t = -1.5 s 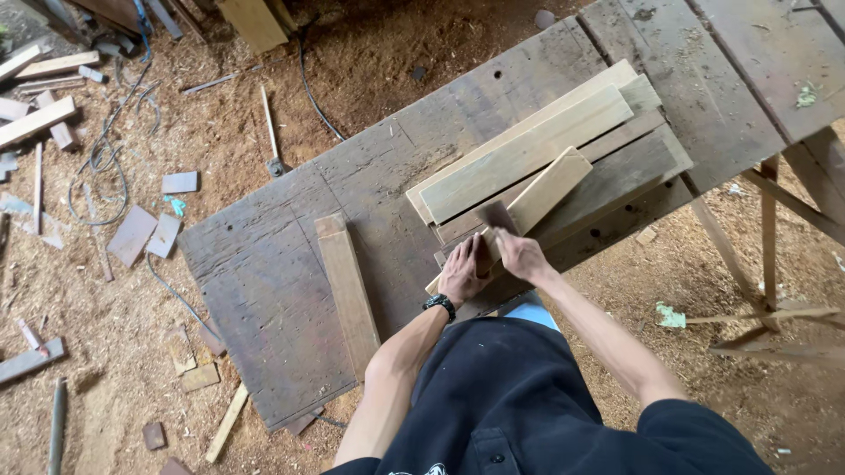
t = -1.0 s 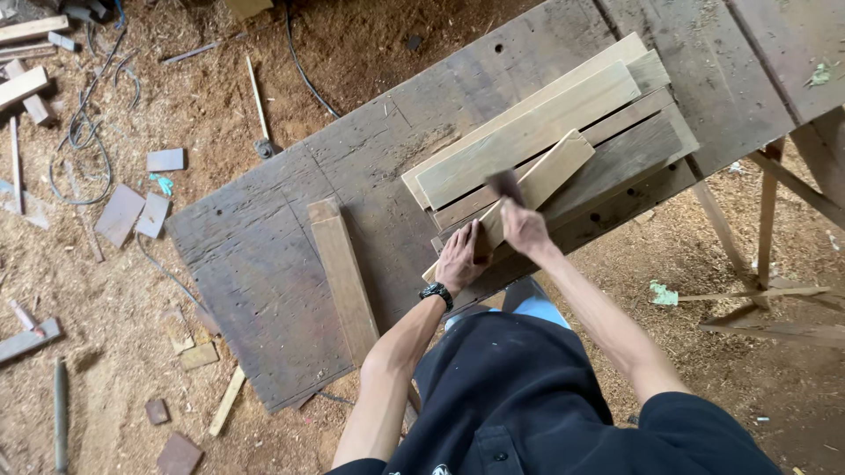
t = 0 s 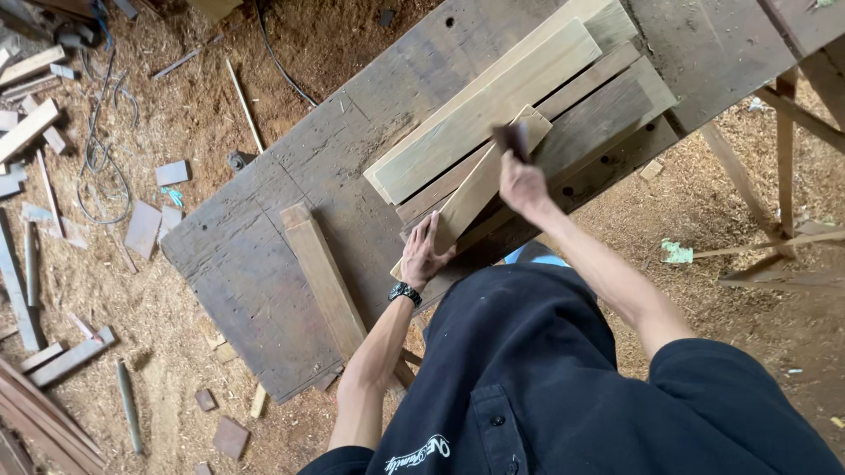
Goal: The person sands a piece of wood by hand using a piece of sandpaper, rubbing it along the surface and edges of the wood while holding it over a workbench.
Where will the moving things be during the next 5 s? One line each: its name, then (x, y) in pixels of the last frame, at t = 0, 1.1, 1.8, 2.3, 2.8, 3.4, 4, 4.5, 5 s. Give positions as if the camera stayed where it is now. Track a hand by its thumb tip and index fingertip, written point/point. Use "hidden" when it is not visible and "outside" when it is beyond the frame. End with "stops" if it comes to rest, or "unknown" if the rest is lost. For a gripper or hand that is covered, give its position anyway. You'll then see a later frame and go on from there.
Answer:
dark brown sandpaper piece: (511, 141) (515, 135) (488, 181) (471, 195) (496, 152) (479, 150) (487, 156) (511, 135) (516, 128)
right hand: (506, 168)/(509, 165) (511, 164)/(517, 141) (493, 208)/(495, 184) (475, 225)/(474, 198) (493, 183)/(500, 161) (481, 179)/(482, 152) (492, 181)/(491, 156) (513, 165)/(516, 141) (512, 158)/(520, 135)

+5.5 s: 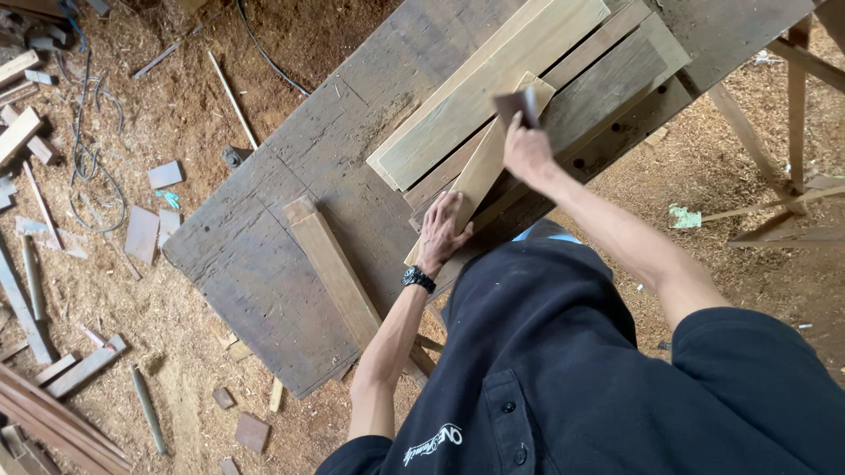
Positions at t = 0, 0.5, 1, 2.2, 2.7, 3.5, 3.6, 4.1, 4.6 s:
dark brown sandpaper piece: (516, 110) (528, 87) (528, 87) (502, 160) (487, 186) (490, 184) (488, 188) (501, 211) (511, 198)
left hand: (471, 225)/(459, 191) (477, 218)/(471, 185) (475, 219)/(470, 186) (474, 223)/(468, 187) (481, 222)/(483, 196) (478, 205)/(481, 200) (477, 209)/(480, 203) (486, 230)/(498, 221) (516, 217)/(518, 207)
right hand: (515, 147)/(519, 118) (526, 120)/(532, 94) (514, 116)/(528, 90) (498, 183)/(507, 157) (492, 223)/(492, 189) (439, 260)/(434, 264) (441, 262)/(437, 265) (535, 254)/(529, 248) (546, 252)/(533, 248)

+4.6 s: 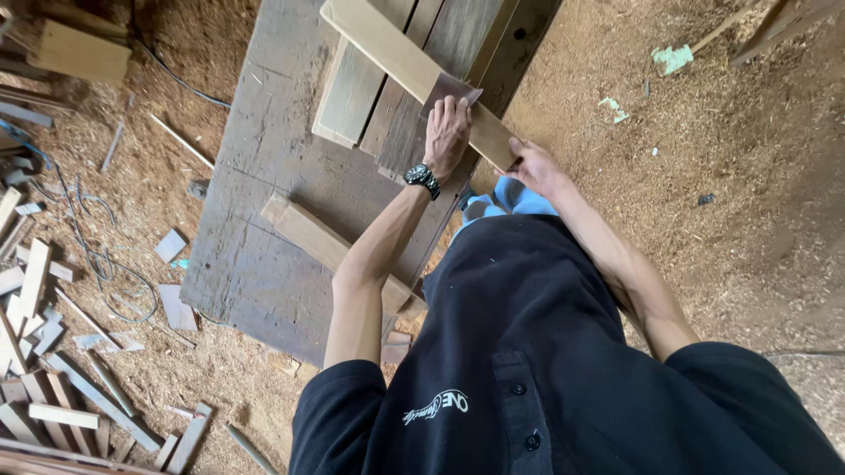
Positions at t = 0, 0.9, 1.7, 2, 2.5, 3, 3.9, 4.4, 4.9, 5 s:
light wooden slat: (422, 79) (434, 88) (426, 83) (432, 90) (457, 87) (465, 93) stops
dark brown sandpaper piece: (450, 96) (472, 91) (391, 87) (480, 99) (397, 98) (410, 83) (465, 98) (418, 84) (428, 82) (416, 82)
left hand: (464, 113)/(461, 103) (482, 111)/(493, 93) (415, 95)/(411, 74) (500, 121)/(504, 99) (419, 106)/(416, 88) (422, 96)/(434, 80) (473, 115)/(486, 95) (438, 95)/(444, 77) (445, 95)/(451, 76) (439, 86)/(441, 69)
right hand: (515, 138)/(503, 142) (545, 92)/(528, 96) (545, 86)/(532, 90) (551, 71)/(536, 78) (585, 65)/(575, 68) (593, 88)/(583, 88) (587, 91)/(578, 95) (586, 97)/(574, 103) stops

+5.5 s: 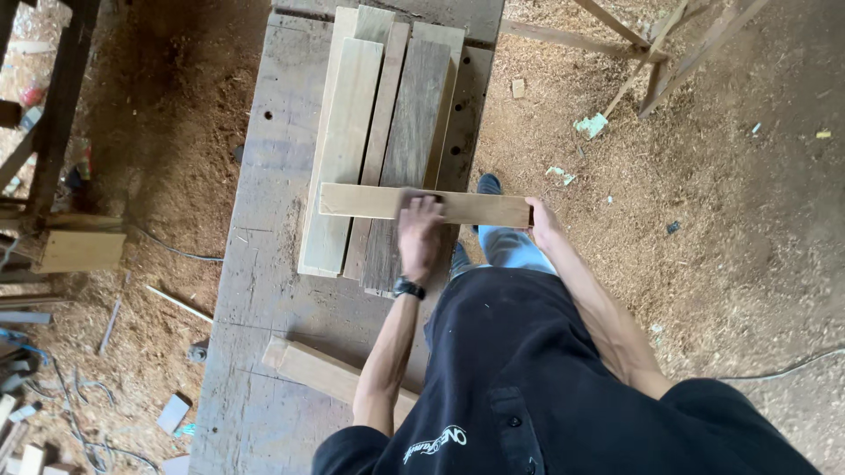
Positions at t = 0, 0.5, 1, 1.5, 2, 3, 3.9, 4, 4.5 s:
dark brown sandpaper piece: (421, 205) (489, 210) (376, 208) (475, 201) (365, 206) (394, 200) (381, 205) (434, 200) (325, 212)
left hand: (434, 219)/(442, 213) (504, 237)/(513, 223) (397, 213)/(397, 203) (482, 223)/(496, 209) (385, 210)/(390, 196) (405, 209)/(415, 192) (399, 220)/(402, 202) (449, 224)/(454, 203) (346, 210)/(345, 196)

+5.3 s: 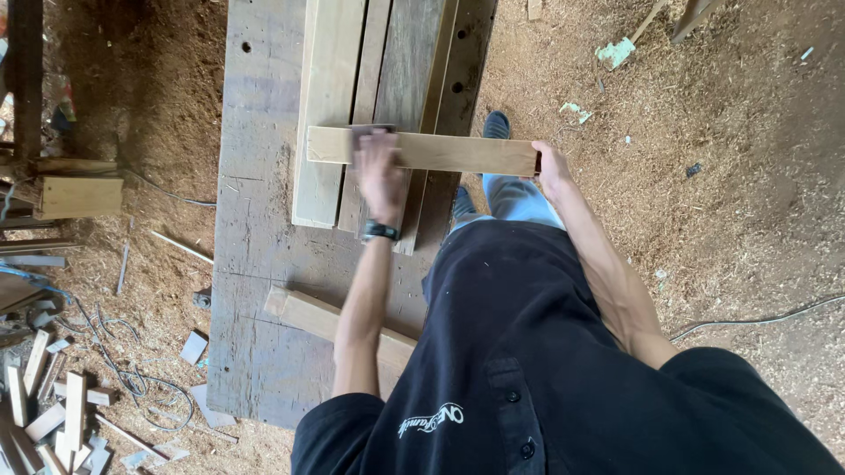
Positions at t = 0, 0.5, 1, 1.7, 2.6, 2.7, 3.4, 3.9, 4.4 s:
dark brown sandpaper piece: (374, 142) (421, 146) (321, 149) (464, 140) (457, 149) (405, 139) (464, 151) (310, 158) (458, 148)
left hand: (389, 158)/(395, 136) (432, 164)/(442, 144) (343, 146)/(343, 134) (473, 167)/(487, 148) (471, 176)/(481, 158) (416, 167)/(423, 146) (479, 178)/(485, 158) (327, 167)/(330, 143) (470, 177)/(481, 159)

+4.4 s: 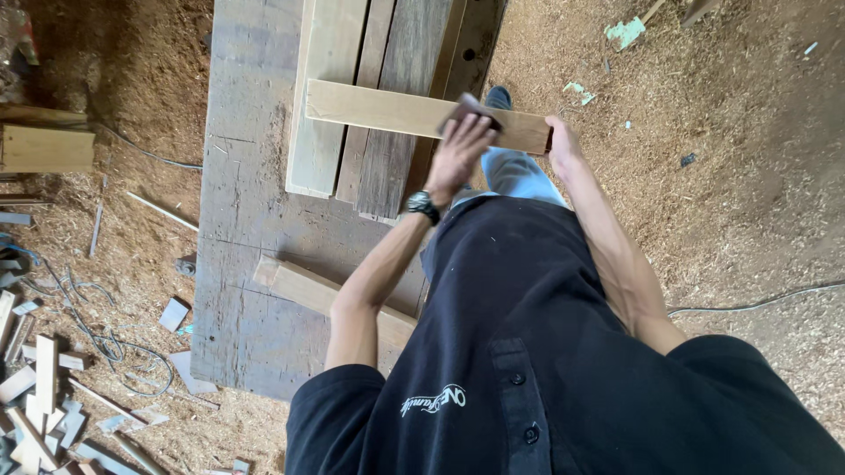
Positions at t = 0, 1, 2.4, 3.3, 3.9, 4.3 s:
dark brown sandpaper piece: (469, 117) (441, 103) (434, 106) (419, 106) (312, 119) (466, 128)
left hand: (479, 150)/(492, 130) (440, 137)/(457, 113) (446, 134)/(453, 110) (431, 133)/(439, 112) (340, 126)/(337, 109) (479, 156)/(485, 135)

